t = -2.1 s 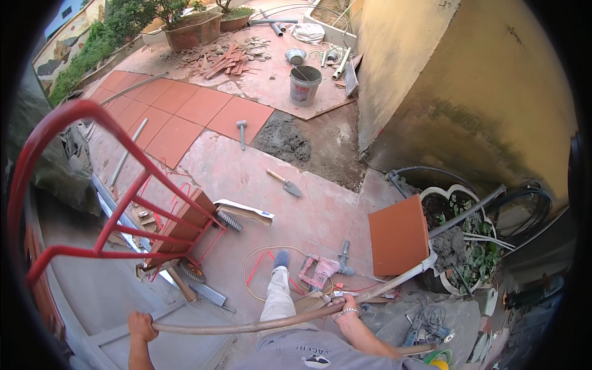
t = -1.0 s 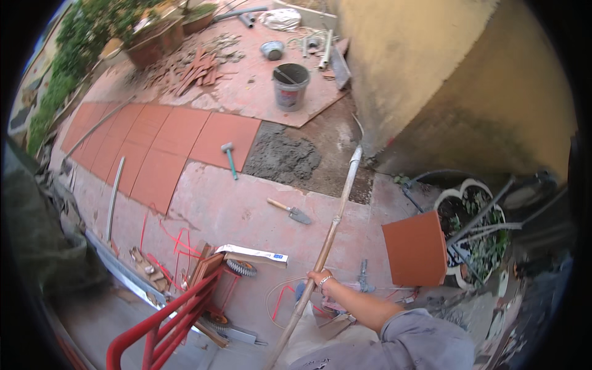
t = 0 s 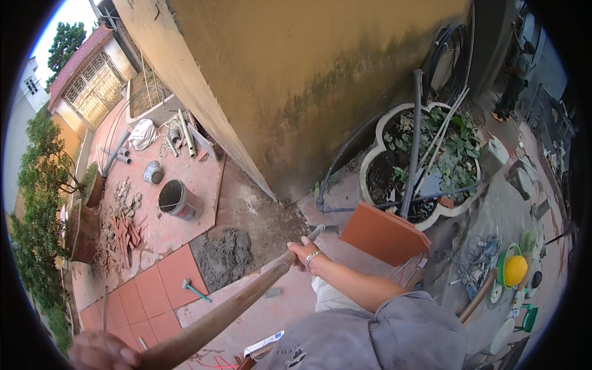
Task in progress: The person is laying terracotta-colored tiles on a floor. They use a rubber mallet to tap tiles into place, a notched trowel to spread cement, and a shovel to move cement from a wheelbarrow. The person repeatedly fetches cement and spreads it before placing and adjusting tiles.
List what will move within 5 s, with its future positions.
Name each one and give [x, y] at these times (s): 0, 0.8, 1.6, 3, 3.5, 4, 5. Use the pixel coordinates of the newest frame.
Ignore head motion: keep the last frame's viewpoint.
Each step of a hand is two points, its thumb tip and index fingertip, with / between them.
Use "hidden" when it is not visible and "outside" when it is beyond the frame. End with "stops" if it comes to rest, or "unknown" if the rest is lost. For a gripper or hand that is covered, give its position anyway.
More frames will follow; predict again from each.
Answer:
long wooden-handled shovel: [273, 273] [315, 149] [263, 236] stops
notched trowel with wooden handle: [268, 293] [268, 293] [268, 293] [267, 298] [264, 294] [248, 233] [256, 240]
left hand: outside [227, 180]/[226, 161] [244, 331]/[243, 330] [223, 311]/[218, 316] [224, 300]/[218, 315] [225, 299]/[218, 315] unknown
right hand: [288, 242]/[290, 253] [312, 146]/[308, 161] [301, 265]/[300, 266] [256, 300]/[261, 305] [251, 299]/[254, 301] [243, 247]/[245, 242] [252, 250]/[252, 245]

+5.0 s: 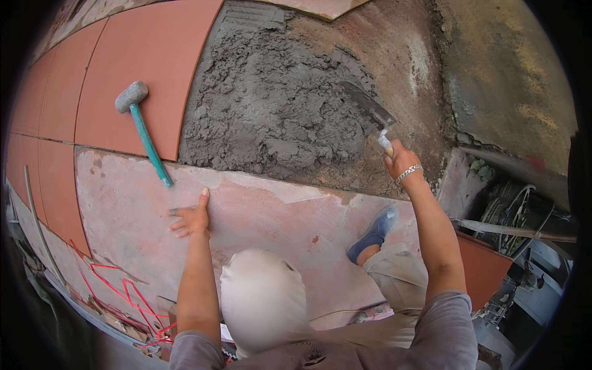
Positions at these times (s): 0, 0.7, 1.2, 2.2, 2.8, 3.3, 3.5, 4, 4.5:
notched trowel with wooden handle: [382, 132] [369, 189] [382, 188] [350, 184] [320, 169] [249, 178] [236, 168] [227, 154] [316, 167]
right hand: [388, 159]/[394, 150] [376, 203]/[381, 195] [388, 201]/[396, 196] [355, 190]/[371, 188] [334, 192]/[343, 183] [285, 191]/[290, 178] [281, 181]/[285, 165] [271, 144]/[267, 140] [351, 165]/[346, 160]

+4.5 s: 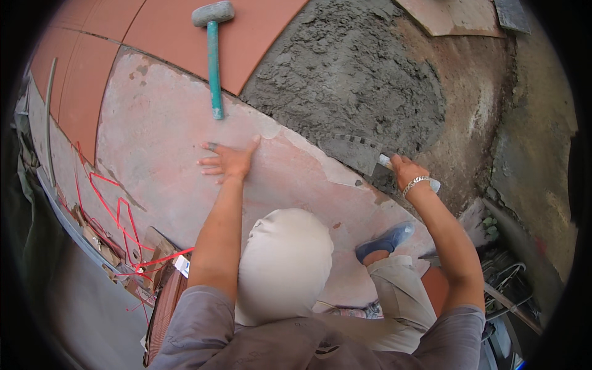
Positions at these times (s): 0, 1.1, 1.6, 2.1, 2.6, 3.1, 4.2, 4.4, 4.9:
notched trowel with wooden handle: [380, 160] [414, 200] [424, 153] [430, 145] [443, 143] [441, 132] [411, 71] [368, 86] [444, 78]
right hand: [399, 171]/[397, 164] [412, 215]/[420, 206] [418, 167]/[426, 171] [424, 160]/[432, 165] [439, 151]/[444, 156] [432, 136]/[436, 143] [407, 91]/[416, 96] [378, 104]/[389, 106] [434, 93]/[440, 95]

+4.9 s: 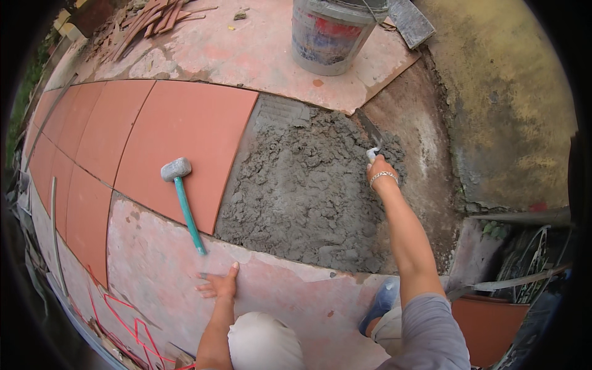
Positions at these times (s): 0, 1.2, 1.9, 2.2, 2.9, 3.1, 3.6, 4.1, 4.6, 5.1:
notched trowel with wooden handle: [373, 148] [415, 192] [369, 196] [361, 158] [329, 151] [316, 146] [351, 149] [357, 183] [314, 221] [363, 203]
right hand: [369, 167]/[377, 164] [403, 199]/[408, 204] [362, 198]/[362, 207] [354, 170]/[363, 173] [325, 151]/[323, 162] [310, 148]/[310, 160] [348, 156]/[355, 160] [353, 186]/[353, 195] [319, 235]/[329, 232] [363, 219]/[372, 214]

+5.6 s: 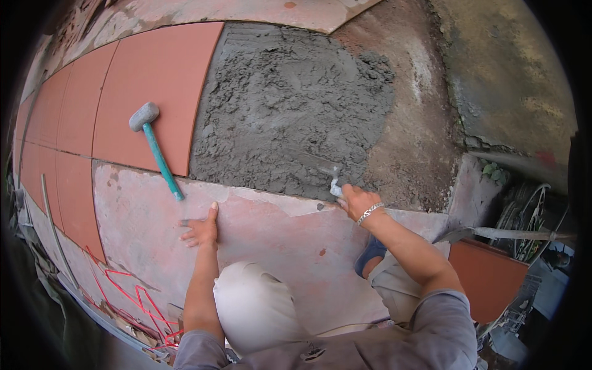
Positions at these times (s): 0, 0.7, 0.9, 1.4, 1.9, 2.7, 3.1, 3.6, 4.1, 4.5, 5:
notched trowel with wooden handle: [334, 183] [358, 191] [368, 190] [387, 181] [347, 144] [371, 102] [317, 94] [305, 107] [297, 125] [320, 69] [252, 114]
right hand: [342, 204]/[350, 195] [352, 210]/[364, 208] [364, 206]/[375, 204] [379, 192]/[389, 194] [339, 154]/[351, 155] [361, 111]/[370, 114] [314, 109]/[327, 106] [308, 128]/[318, 122] [307, 137]/[320, 129] [323, 79]/[334, 79] [248, 121]/[258, 131]

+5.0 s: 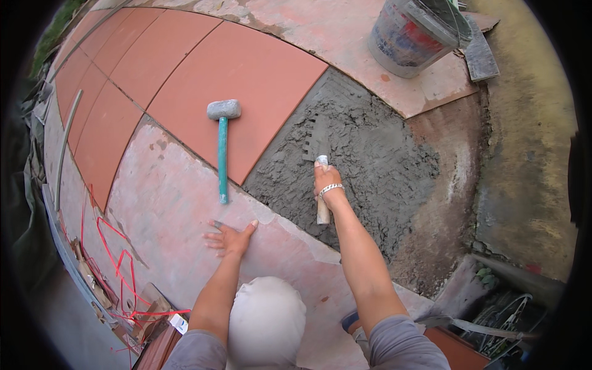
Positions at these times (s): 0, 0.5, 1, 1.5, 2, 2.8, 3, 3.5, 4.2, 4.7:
notched trowel with wooden handle: [321, 160] [300, 198] [336, 223] [308, 199] [307, 202] [388, 255] [399, 262] [418, 280] [443, 256] [450, 260]
right hand: [316, 165]/[318, 176] [302, 209]/[314, 210] [342, 232]/[351, 226] [326, 206]/[326, 201] [328, 209]/[322, 199] [402, 265]/[394, 250] [411, 270]/[404, 257] [422, 289]/[425, 278] [435, 264]/[439, 266] [423, 368]/[431, 362]

